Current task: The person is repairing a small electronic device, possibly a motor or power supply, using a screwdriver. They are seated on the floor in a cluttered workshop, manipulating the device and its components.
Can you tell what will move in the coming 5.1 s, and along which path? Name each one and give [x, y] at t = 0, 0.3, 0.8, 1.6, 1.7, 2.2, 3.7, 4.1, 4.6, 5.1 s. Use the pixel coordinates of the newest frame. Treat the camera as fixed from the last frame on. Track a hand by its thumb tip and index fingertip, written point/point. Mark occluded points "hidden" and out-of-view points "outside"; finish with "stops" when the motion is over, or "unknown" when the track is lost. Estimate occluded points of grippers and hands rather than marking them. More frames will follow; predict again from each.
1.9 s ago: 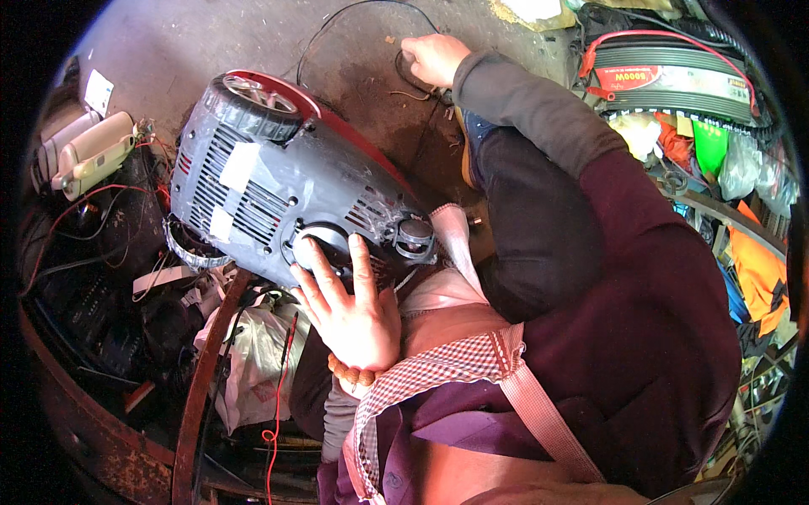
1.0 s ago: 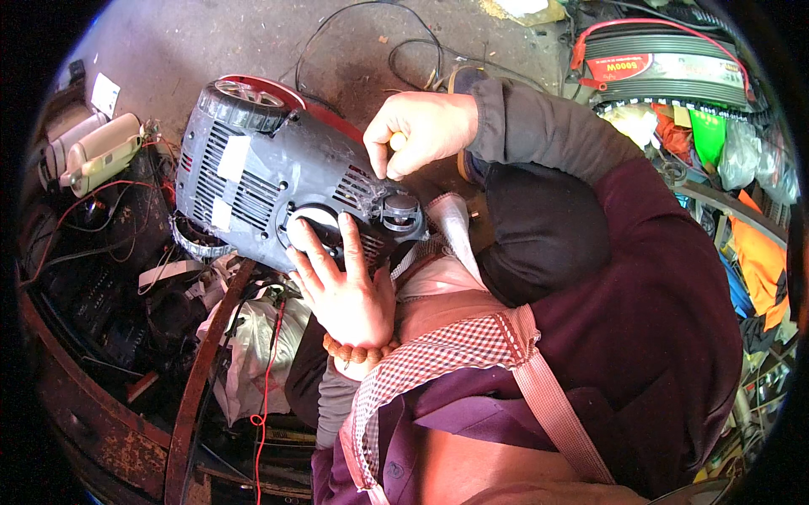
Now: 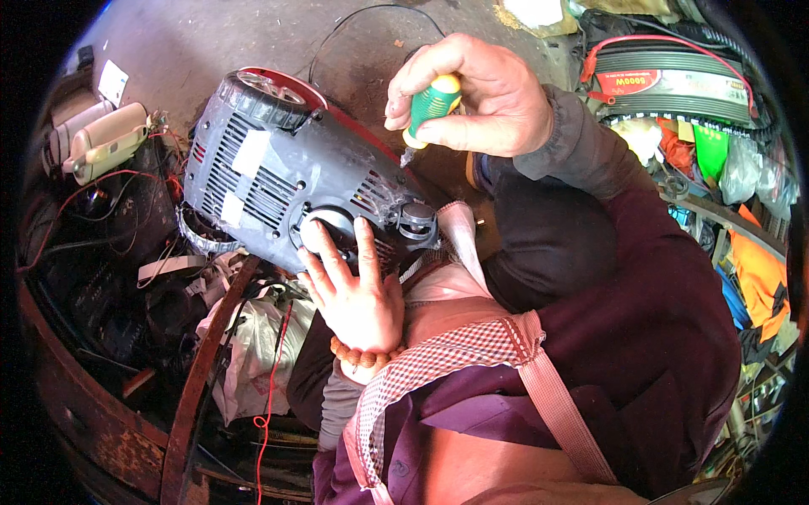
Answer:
green and yellow screwdriver: [429, 115] [424, 131] [409, 170] [413, 174] [422, 177] [435, 173] [404, 196] [417, 146] [421, 141] [415, 171]
right hand: [426, 134]/[401, 97] [424, 152]/[399, 121] [414, 193]/[386, 170] [417, 178]/[407, 150] [413, 188]/[394, 157] [436, 175]/[430, 146] [413, 190]/[390, 165] [428, 147]/[414, 125] [428, 145]/[417, 118] [418, 176]/[411, 153]

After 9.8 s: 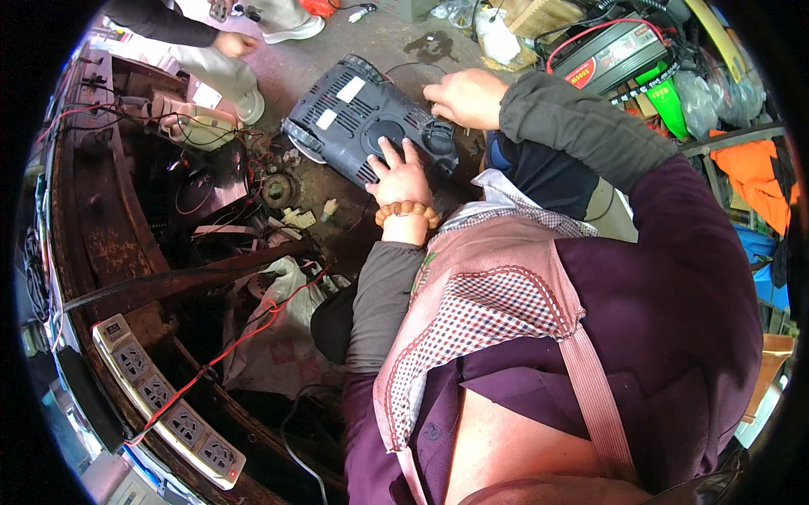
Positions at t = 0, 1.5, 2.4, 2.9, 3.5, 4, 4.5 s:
green and yellow screwdriver: hidden [442, 113] [442, 112] [443, 111] [440, 114] [438, 113] [426, 58]
right hand: [446, 109]/[438, 100] [436, 111]/[429, 93] [438, 114]/[427, 95] [436, 112]/[424, 91] [433, 110]/[424, 90] [430, 118]/[416, 94] [427, 62]/[418, 43]

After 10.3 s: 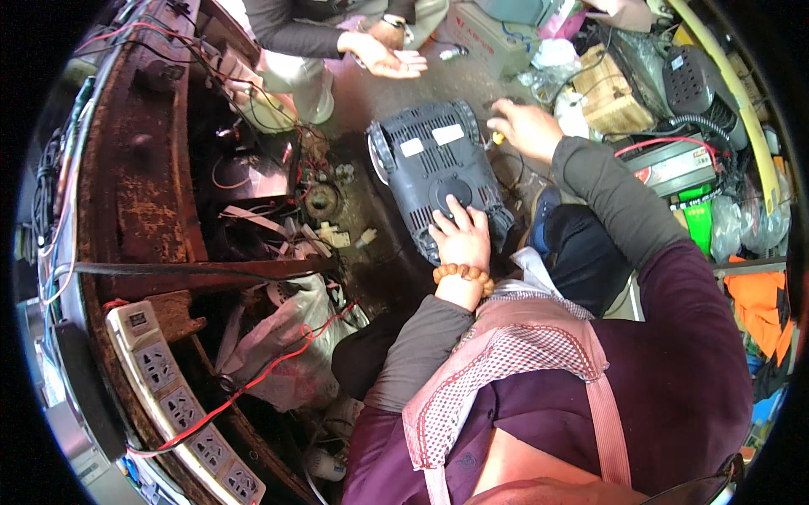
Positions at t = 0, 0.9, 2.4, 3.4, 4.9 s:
green and yellow screwdriver: [498, 135] [493, 135] [500, 133] [408, 162] [413, 216]
left hand: [473, 228]/[466, 209] [471, 225]/[464, 206] [475, 235]/[471, 210] [479, 235]/[474, 212] [444, 268]/[453, 272]
right hand: [493, 127]/[495, 111] [487, 123]/[493, 107] [492, 130]/[494, 108] [405, 167]/[406, 151] [411, 219]/[413, 206]

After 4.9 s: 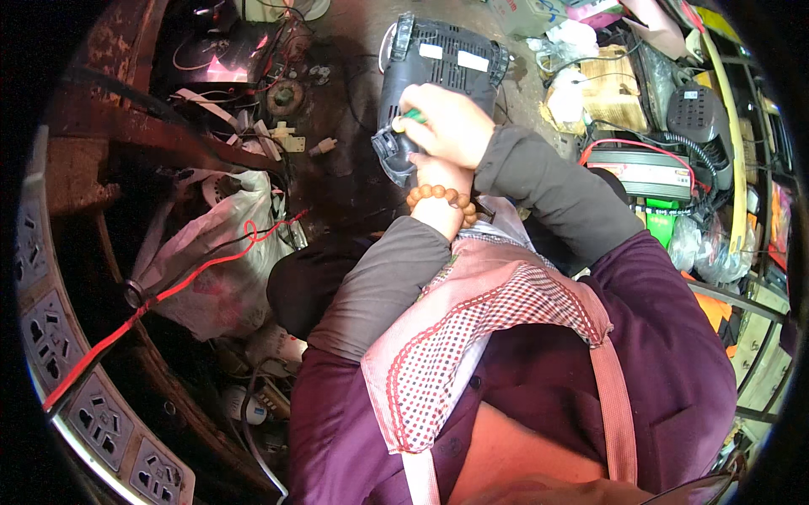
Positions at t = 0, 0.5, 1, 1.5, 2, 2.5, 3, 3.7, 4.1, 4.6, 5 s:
gray and red canister vacuum cleaner: [439, 81] [442, 75] [441, 92] [430, 99] [428, 97] [426, 100] [438, 79] [440, 71] [439, 87] [440, 80] [439, 77]
green and yellow screwdriver: [406, 120] [418, 109] [495, 77] [452, 110] [456, 111] [415, 87] hidden hidden [395, 82] [401, 101] [389, 109]
left hand: [413, 191]/[425, 196] [446, 166]/[444, 147] [454, 151]/[450, 134] [458, 153]/[454, 137] [458, 153]/[455, 137] [460, 155]/[461, 130] [465, 157]/[460, 140] [464, 159]/[463, 145] [459, 158]/[456, 135] [433, 165]/[425, 150] [419, 190]/[430, 197]
right hand: [403, 121]/[408, 109] [414, 116]/[415, 98] [509, 61]/[507, 55] [422, 87]/[421, 78] [428, 83]/[429, 81] [406, 98]/[399, 93] [386, 119]/[383, 120] [389, 106]/[375, 104] [392, 88]/[383, 72] [396, 107]/[384, 93] [378, 123]/[373, 93]

